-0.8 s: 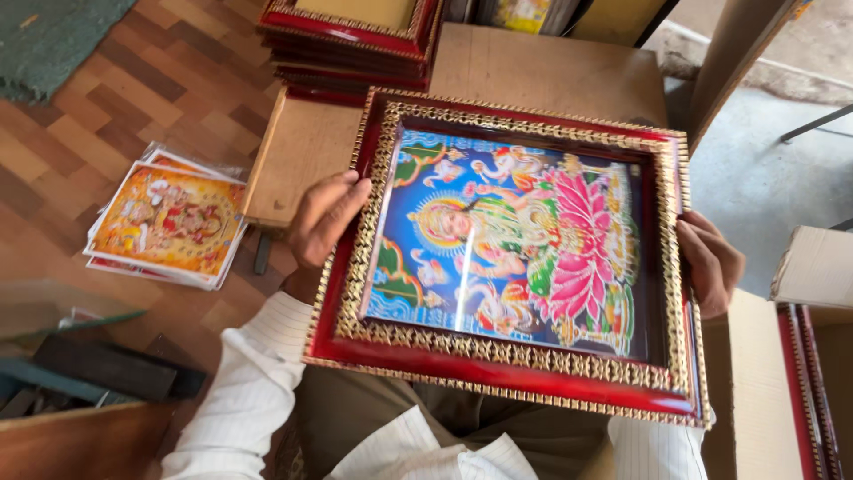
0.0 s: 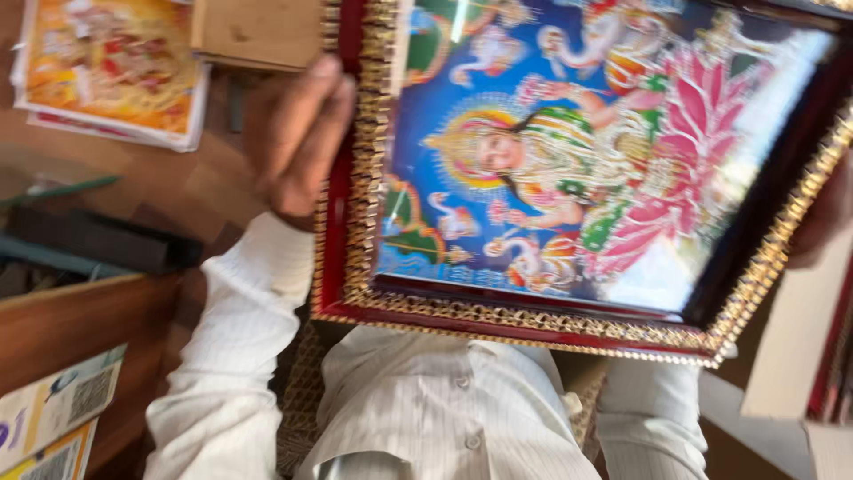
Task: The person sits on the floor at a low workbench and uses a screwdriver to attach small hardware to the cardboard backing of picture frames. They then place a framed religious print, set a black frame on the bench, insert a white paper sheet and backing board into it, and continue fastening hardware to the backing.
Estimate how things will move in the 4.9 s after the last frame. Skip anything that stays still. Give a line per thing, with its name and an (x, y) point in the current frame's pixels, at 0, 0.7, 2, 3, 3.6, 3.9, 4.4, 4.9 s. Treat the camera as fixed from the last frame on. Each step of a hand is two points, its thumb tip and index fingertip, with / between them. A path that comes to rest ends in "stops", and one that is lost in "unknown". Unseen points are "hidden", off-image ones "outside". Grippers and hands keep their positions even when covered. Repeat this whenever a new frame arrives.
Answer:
red and gold picture frame with deity print and brown backing: (586, 153) (563, 145) (492, 10) hidden (482, 14) stops
left hand: (354, 98)/(347, 66) (328, 113)/(327, 89) (394, 17)/(369, 19) unknown
right hand: (799, 160)/outside (751, 164)/(831, 154) (586, 48)/(610, 51) (531, 110)/(528, 108) (500, 193)/(500, 192) (497, 187)/(496, 187) (482, 169)/(479, 168) (474, 143)/(465, 148)

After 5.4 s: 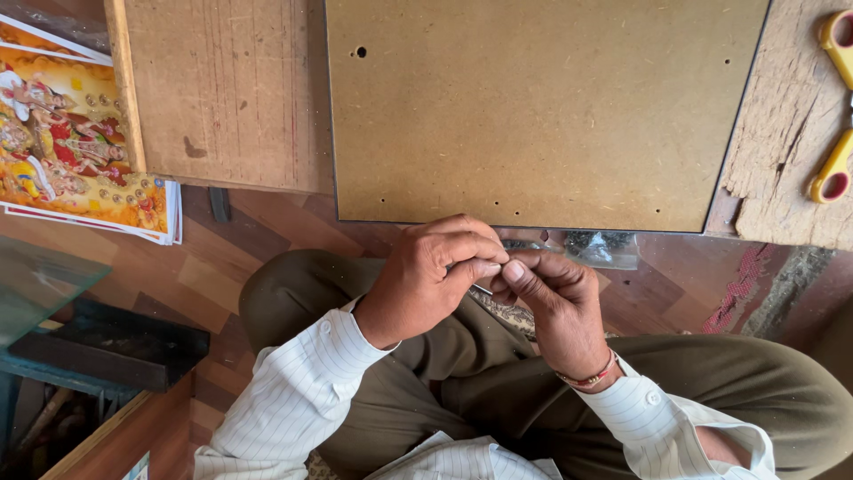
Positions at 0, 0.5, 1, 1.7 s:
small metal screw: (504, 265) (505, 268) (498, 259) (509, 198)
left hand: (492, 261)/(499, 256) (492, 260)/(496, 258) (483, 197)/(493, 185) (489, 184)/(498, 176)
right hand: (514, 266)/(496, 269) (513, 272)/(516, 260) (513, 268)/(509, 253) (522, 200)/(524, 187)

